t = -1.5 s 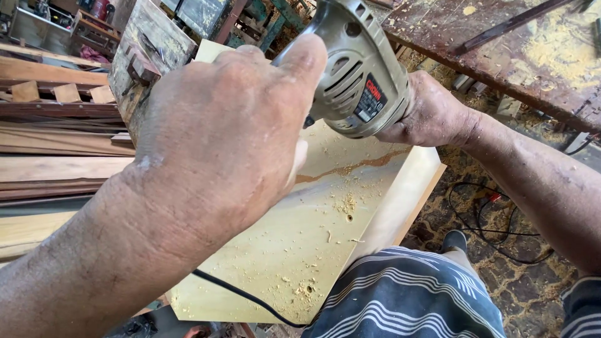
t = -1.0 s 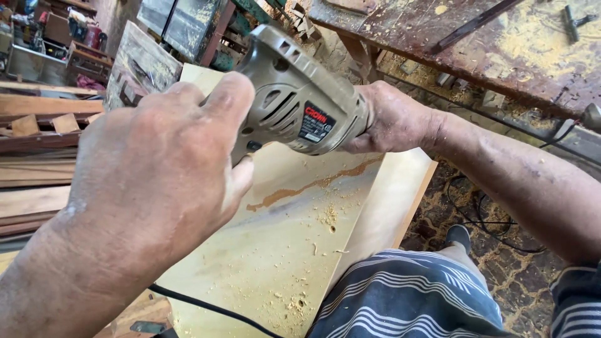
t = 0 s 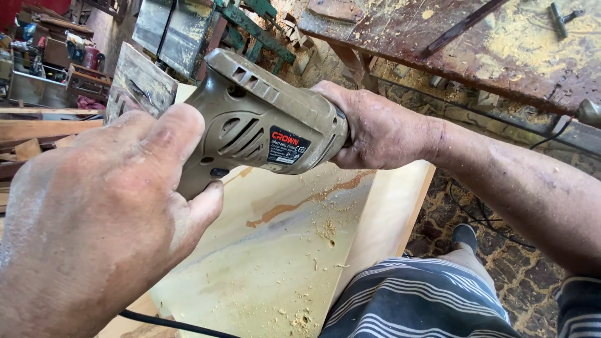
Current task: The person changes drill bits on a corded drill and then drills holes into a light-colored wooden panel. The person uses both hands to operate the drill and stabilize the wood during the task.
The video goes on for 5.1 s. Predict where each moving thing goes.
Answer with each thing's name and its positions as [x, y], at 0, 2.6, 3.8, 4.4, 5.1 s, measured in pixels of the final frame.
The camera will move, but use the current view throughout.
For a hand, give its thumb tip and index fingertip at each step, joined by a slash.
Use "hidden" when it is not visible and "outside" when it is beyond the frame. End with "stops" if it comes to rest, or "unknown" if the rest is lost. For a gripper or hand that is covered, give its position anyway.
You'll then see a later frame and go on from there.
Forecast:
olive corded drill: [263, 124] outside outside outside outside
left hand: [218, 193]/[183, 139] outside outside outside outside
right hand: [337, 157]/[302, 108] outside outside unknown

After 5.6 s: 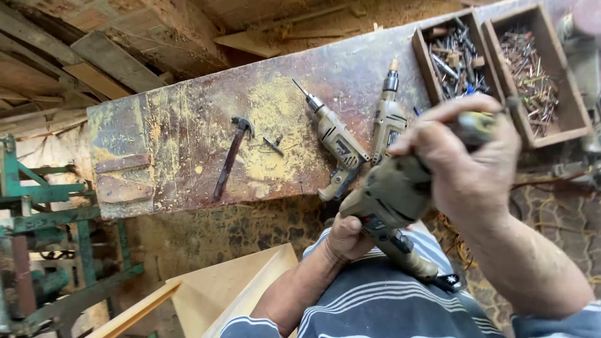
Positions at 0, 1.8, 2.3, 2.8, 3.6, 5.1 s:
olive corded drill: [394, 195] [340, 217] [347, 218] [375, 198] [381, 214] [386, 224]
metal chuck key: [273, 146] [273, 146] [273, 146] [273, 146] [283, 160] [386, 192]
left hand: [355, 225]/[391, 182] [303, 254]/[353, 193] unknown
right hand: [425, 126]/[430, 132] [392, 218]/[397, 167] [385, 164]/[394, 152] [426, 146]/[413, 133] [379, 171]/[374, 161] [362, 166]/[348, 160]

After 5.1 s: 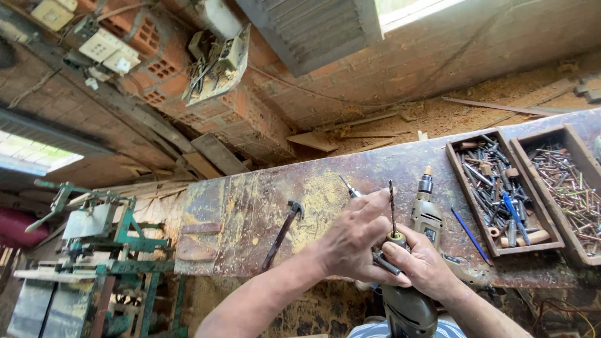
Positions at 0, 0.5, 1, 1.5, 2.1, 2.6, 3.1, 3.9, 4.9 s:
olive corded drill: [408, 305] [403, 295] [395, 295] [397, 290] [407, 293] [406, 293] [405, 293] [398, 293] [405, 296]
metal chuck key: [386, 263] [368, 239] [364, 230] [373, 233] [377, 235] [373, 225] [375, 231] [377, 238] [344, 235]
left hand: [407, 274]/[390, 231] [368, 252]/[361, 220] [370, 242]/[361, 250] [366, 253]/[353, 260] [375, 244]/[362, 235] [379, 238]/[378, 245] [375, 236]/[365, 238] [359, 244]/[359, 241] [343, 242]/[343, 250]
right hand: [385, 246]/[376, 239] [384, 235]/[378, 236] [378, 229]/[370, 236] [388, 217]/[371, 216] [398, 211]/[386, 211] [395, 215]/[381, 217] [385, 221]/[378, 225] [372, 226]/[373, 234] [393, 239]/[392, 231]

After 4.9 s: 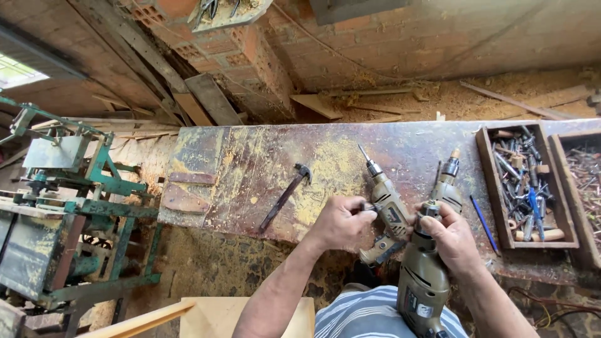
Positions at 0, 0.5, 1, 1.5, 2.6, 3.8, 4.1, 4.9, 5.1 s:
olive corded drill: [423, 277] [430, 279] [437, 278] [430, 275] [431, 272] [447, 276] [437, 273] stops
metal chuck key: [368, 207] [406, 223] [413, 219] [404, 217] [423, 215] [433, 214] [417, 219] stops
claw hammer with dark handle: [284, 197] [284, 197] [284, 197] [284, 197] [325, 218] [371, 222] [406, 217] [402, 231] [407, 233]
left hand: [373, 215]/[370, 224] [409, 215]/[410, 220] [415, 209]/[423, 213] [402, 203]/[411, 222] [331, 216]/[334, 222] [394, 227]/[386, 228] [427, 212]/[420, 211] [419, 205]/[412, 205] [422, 206]/[416, 204]
right hand: [422, 220]/[417, 211] [428, 221]/[424, 206] [439, 216]/[420, 207] [425, 216]/[418, 203] [432, 206]/[428, 211] [449, 203]/[444, 207] [436, 214]/[424, 210] [451, 211]/[427, 203] [442, 212]/[423, 206]

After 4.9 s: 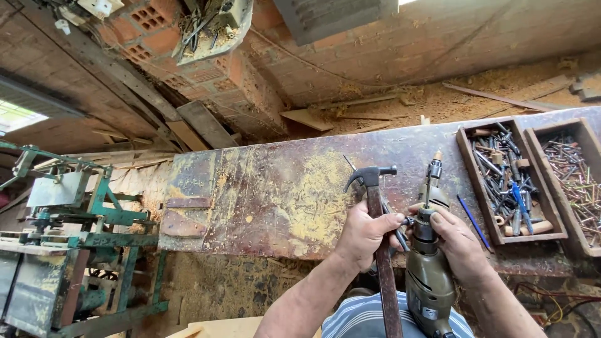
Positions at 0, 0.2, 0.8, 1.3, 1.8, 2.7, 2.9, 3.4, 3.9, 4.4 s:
metal chuck key: [398, 228] [399, 228] [407, 236] [409, 237] [406, 218] [383, 238] [397, 241] [403, 240] [418, 246] [398, 212]
claw hammer with dark handle: [381, 242] [386, 244] [389, 225] [381, 230] [387, 298] [366, 250] [382, 256] [393, 257] [391, 234] [353, 264]
left hand: [400, 214]/[394, 214] [403, 215]/[398, 213] [410, 223]/[402, 224] [397, 235]/[399, 229] [380, 268]/[373, 263] [378, 215]/[377, 218] [394, 224]/[390, 227] [401, 222]/[400, 225] [415, 232]/[408, 224] [388, 263]/[374, 262]
right hand: [434, 216]/[412, 210] [426, 218]/[408, 212] [424, 223]/[415, 211] [414, 219]/[408, 218] [416, 207]/[413, 210] [413, 225]/[402, 216] [410, 228]/[406, 218] [423, 225]/[408, 215] [411, 219]/[402, 216] [409, 206]/[407, 210]

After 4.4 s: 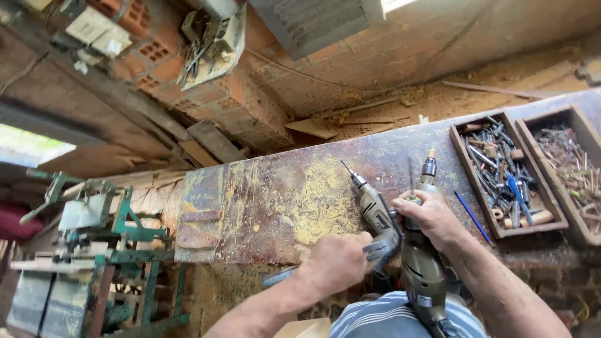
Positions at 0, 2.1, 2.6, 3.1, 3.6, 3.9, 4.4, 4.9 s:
olive corded drill: [423, 272] hidden outside outside outside outside outside outside

